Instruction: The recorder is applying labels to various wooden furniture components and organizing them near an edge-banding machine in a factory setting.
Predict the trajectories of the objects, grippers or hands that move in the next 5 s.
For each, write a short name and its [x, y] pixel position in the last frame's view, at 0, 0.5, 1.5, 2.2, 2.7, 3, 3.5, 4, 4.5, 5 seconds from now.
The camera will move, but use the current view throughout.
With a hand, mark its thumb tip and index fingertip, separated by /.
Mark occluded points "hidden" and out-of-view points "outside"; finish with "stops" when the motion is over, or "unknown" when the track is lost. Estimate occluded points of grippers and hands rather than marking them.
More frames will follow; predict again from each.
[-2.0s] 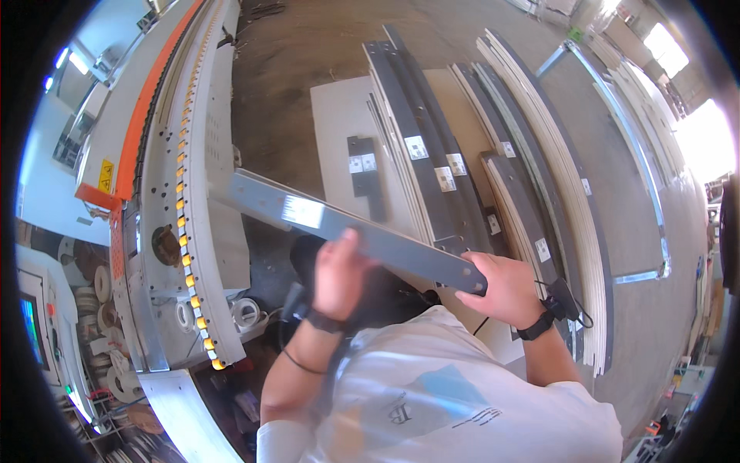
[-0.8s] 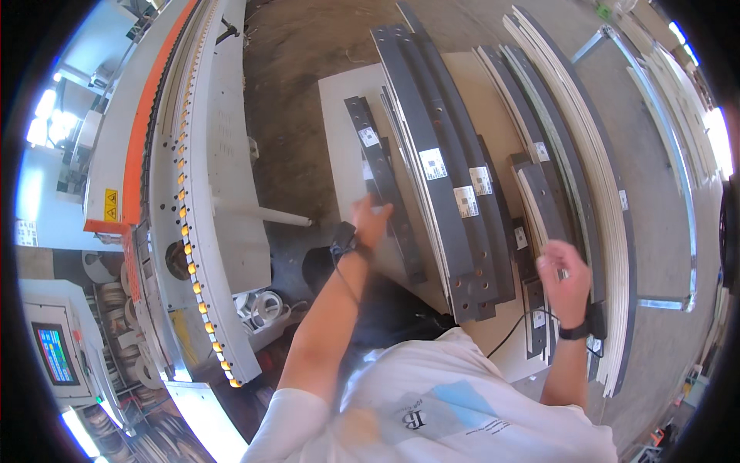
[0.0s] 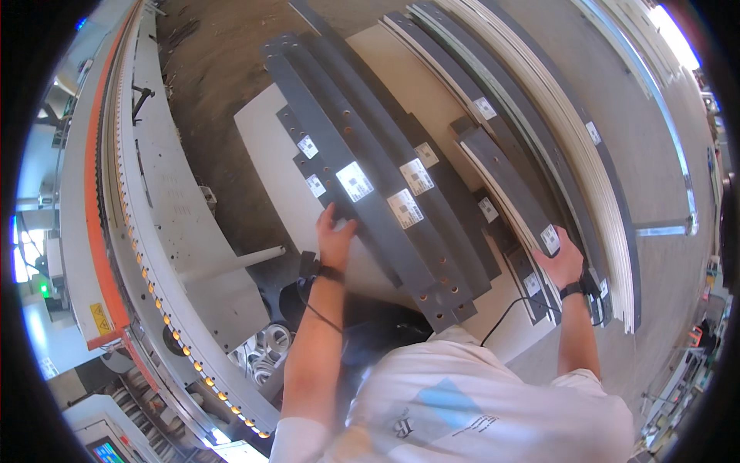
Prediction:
long dark gray board with raw wood edge: [512, 189] [510, 186] hidden [284, 333] [236, 371] [191, 387] [186, 388] [178, 382] [180, 385] [182, 389]
left hand: [352, 219]/[332, 202] [334, 269]/[331, 259] [332, 305]/[327, 296] [275, 407]/[254, 413] [257, 436]/[240, 437] [233, 438]/[223, 436] [219, 421]/[216, 423] [206, 418]/[199, 416] stops
right hand: [536, 249]/[553, 226] [535, 247]/[553, 230] [680, 153]/[676, 134] [286, 342]/[278, 345] [271, 389]/[262, 367] [309, 355]/[289, 335] [326, 355]/[316, 352] [382, 412]/[397, 412] [336, 462]/[331, 457] [292, 372]/[291, 364]

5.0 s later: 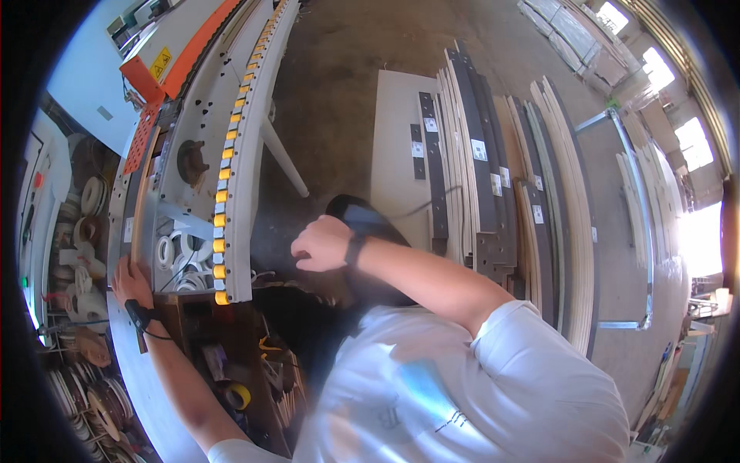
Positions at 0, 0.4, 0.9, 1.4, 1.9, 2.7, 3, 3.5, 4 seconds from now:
long dark gray board with raw wood edge: [133, 214] [134, 211] [124, 207] [118, 212] [119, 216] [120, 215] [122, 214] [121, 216] [131, 232]
small dark gray wooden block: [512, 240] [512, 240] [512, 240] [512, 240] [512, 240] [512, 240] [508, 250] [508, 258] [507, 260]
white printed label sticker: [512, 241] [512, 241] [512, 241] [512, 241] [512, 241] [512, 241] [510, 252] [508, 260] [508, 263]
left hand: [131, 260]/[124, 254] [130, 261]/[122, 253] [126, 257]/[119, 251] [124, 263]/[116, 257] [124, 268]/[118, 262] [123, 266]/[117, 259] [124, 268]/[119, 262] [125, 270]/[117, 264] [186, 275]/[174, 263]
right hand: [301, 261]/[304, 254] [391, 266]/[390, 241] [564, 275]/[574, 271] [504, 294]/[512, 280] [499, 288]/[500, 283] [492, 279]/[501, 264] [493, 269]/[501, 262] [495, 269]/[505, 268] [498, 275]/[508, 273]

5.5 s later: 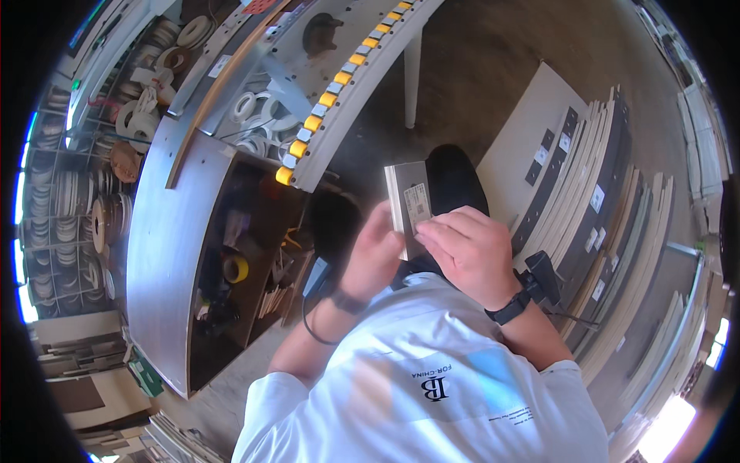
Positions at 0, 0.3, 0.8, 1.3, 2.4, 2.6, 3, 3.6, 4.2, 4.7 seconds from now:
small dark gray wooden block: [410, 206] [421, 202] [413, 210] [403, 213] [381, 211] [387, 214] [401, 217] [409, 240] [406, 241] [413, 231]
white printed label sticker: [417, 205] [428, 201] [420, 208] [409, 213] [489, 183] [475, 190] [450, 202] [450, 177] [415, 244] [414, 239]
left hand: [397, 232]/[408, 196] [410, 231]/[414, 199] [399, 233]/[409, 202] [390, 231]/[410, 200] [346, 225]/[395, 207] [352, 226]/[403, 208] [398, 240]/[376, 187] [415, 253]/[396, 205] [405, 270]/[385, 195] [413, 268]/[389, 193]
right hand: [432, 236]/[427, 225] [437, 231]/[434, 223] [433, 228]/[435, 226] [420, 246]/[431, 223] [503, 190]/[495, 191] [490, 198]/[485, 199] [468, 217]/[469, 208] [466, 185]/[450, 179] [443, 246]/[435, 242] [406, 300]/[397, 238]

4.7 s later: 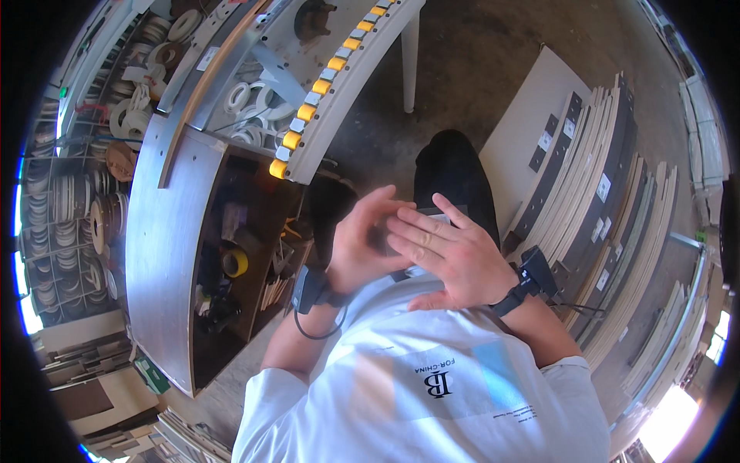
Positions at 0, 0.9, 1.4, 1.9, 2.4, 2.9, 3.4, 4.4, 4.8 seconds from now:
small dark gray wooden block: [414, 226] [415, 231] [418, 227] [365, 229] [147, 267] [145, 274] stops
white printed label sticker: [416, 233] [414, 222] [266, 247] [182, 261] [141, 269] [140, 278] stops
left hand: [415, 261]/[388, 184] [389, 241]/[389, 217] [361, 213]/[396, 224] [332, 238]/[351, 221] [149, 274]/[139, 272] [211, 132]/[210, 133] [231, 101]/[221, 117] stops
right hand: [408, 296]/[397, 232] [439, 236]/[442, 213] [450, 197]/[438, 198] [423, 222]/[422, 185] [429, 210]/[429, 179] [431, 200]/[434, 174] [420, 183]/[427, 154] [404, 148]/[414, 129] [420, 142]/[433, 123]

